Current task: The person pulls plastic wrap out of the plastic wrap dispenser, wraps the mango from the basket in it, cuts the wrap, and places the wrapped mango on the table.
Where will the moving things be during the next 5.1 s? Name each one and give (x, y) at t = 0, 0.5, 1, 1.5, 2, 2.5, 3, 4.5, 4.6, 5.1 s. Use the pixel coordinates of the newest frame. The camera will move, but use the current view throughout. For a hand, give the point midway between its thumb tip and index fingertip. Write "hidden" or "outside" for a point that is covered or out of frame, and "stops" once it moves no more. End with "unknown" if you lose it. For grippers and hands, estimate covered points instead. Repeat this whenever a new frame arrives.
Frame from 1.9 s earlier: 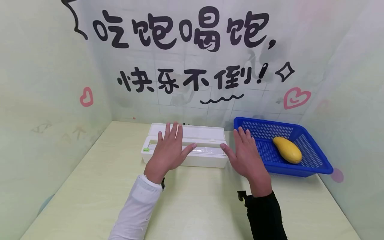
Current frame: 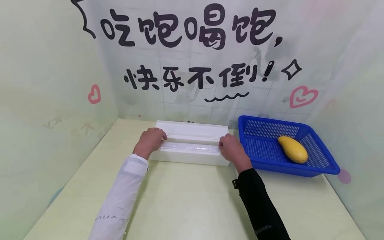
clear plastic wrap sheet: (192, 147) (193, 147) (194, 142) (194, 140) (195, 136) (196, 132) (196, 128) (200, 121) (200, 121) (202, 141)
left hand: (158, 141) (159, 139) (159, 133) (157, 127) (157, 120) (156, 113) (155, 105) (149, 85) (149, 85) (161, 141)
right hand: (215, 147) (216, 146) (217, 140) (220, 134) (223, 129) (227, 122) (231, 114) (250, 94) (251, 93) (249, 139)

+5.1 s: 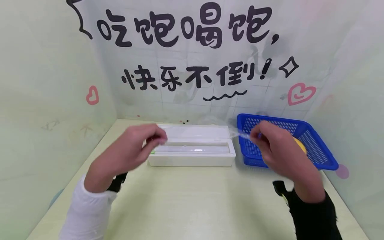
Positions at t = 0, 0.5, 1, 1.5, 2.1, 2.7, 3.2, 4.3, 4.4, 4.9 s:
yellow mango: (299, 145) (299, 145) (299, 145) (299, 145) (299, 145) (299, 145) (299, 145) (282, 144) stops
clear plastic wrap sheet: (199, 140) (198, 185) (194, 193) (194, 195) (190, 201) stops
left hand: (158, 141) (156, 212) (153, 230) (154, 235) (149, 167) (152, 147) (147, 141) (144, 141) stops
right hand: (247, 137) (242, 219) (237, 237) (233, 239) (216, 188) (178, 134) (263, 115) (284, 148) stops

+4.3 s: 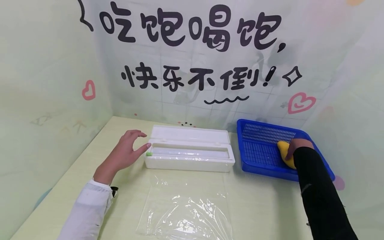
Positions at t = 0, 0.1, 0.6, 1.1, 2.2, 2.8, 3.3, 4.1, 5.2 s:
yellow mango: (287, 153) (287, 153) (286, 154) (294, 149) (258, 129) (216, 155) (202, 170) (193, 185) (191, 191)
right hand: (283, 155) (284, 156) (285, 156) (291, 152) (257, 133) (218, 158) (205, 172) (197, 186) (196, 191)

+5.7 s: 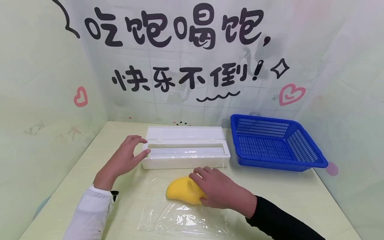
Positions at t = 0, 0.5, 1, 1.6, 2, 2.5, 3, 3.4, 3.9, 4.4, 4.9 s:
clear plastic wrap sheet: (185, 205) (185, 205) (185, 204) (185, 200) (182, 200) (183, 197) (183, 198) (184, 197) (177, 196) (177, 195) (180, 188)
left hand: (143, 147) (144, 147) (145, 149) (167, 173) (174, 185) (174, 187) (175, 186) (172, 186) (138, 220) (138, 227) (142, 199)
right hand: (191, 189) (222, 226) (225, 229) (220, 214) (206, 192) (191, 177) stops

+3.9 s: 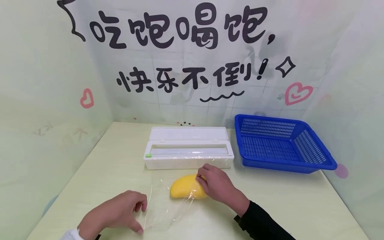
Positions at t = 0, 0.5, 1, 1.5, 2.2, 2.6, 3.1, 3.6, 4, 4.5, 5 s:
yellow mango: (189, 187) (189, 187) (189, 187) (190, 187) (193, 188) (193, 188) (194, 187) (195, 185) (197, 181) stops
clear plastic wrap sheet: (180, 196) (180, 196) (183, 189) (190, 183) (193, 184) (193, 183) (194, 182) (195, 181) (197, 178) stops
left hand: (141, 220) (140, 226) (144, 199) (175, 171) (186, 176) (187, 187) (181, 191) (185, 190) (188, 180) (193, 182) (189, 179)
right hand: (192, 179) (193, 179) (193, 179) (193, 180) (192, 180) (192, 182) (193, 189) (194, 186) (195, 182) stops

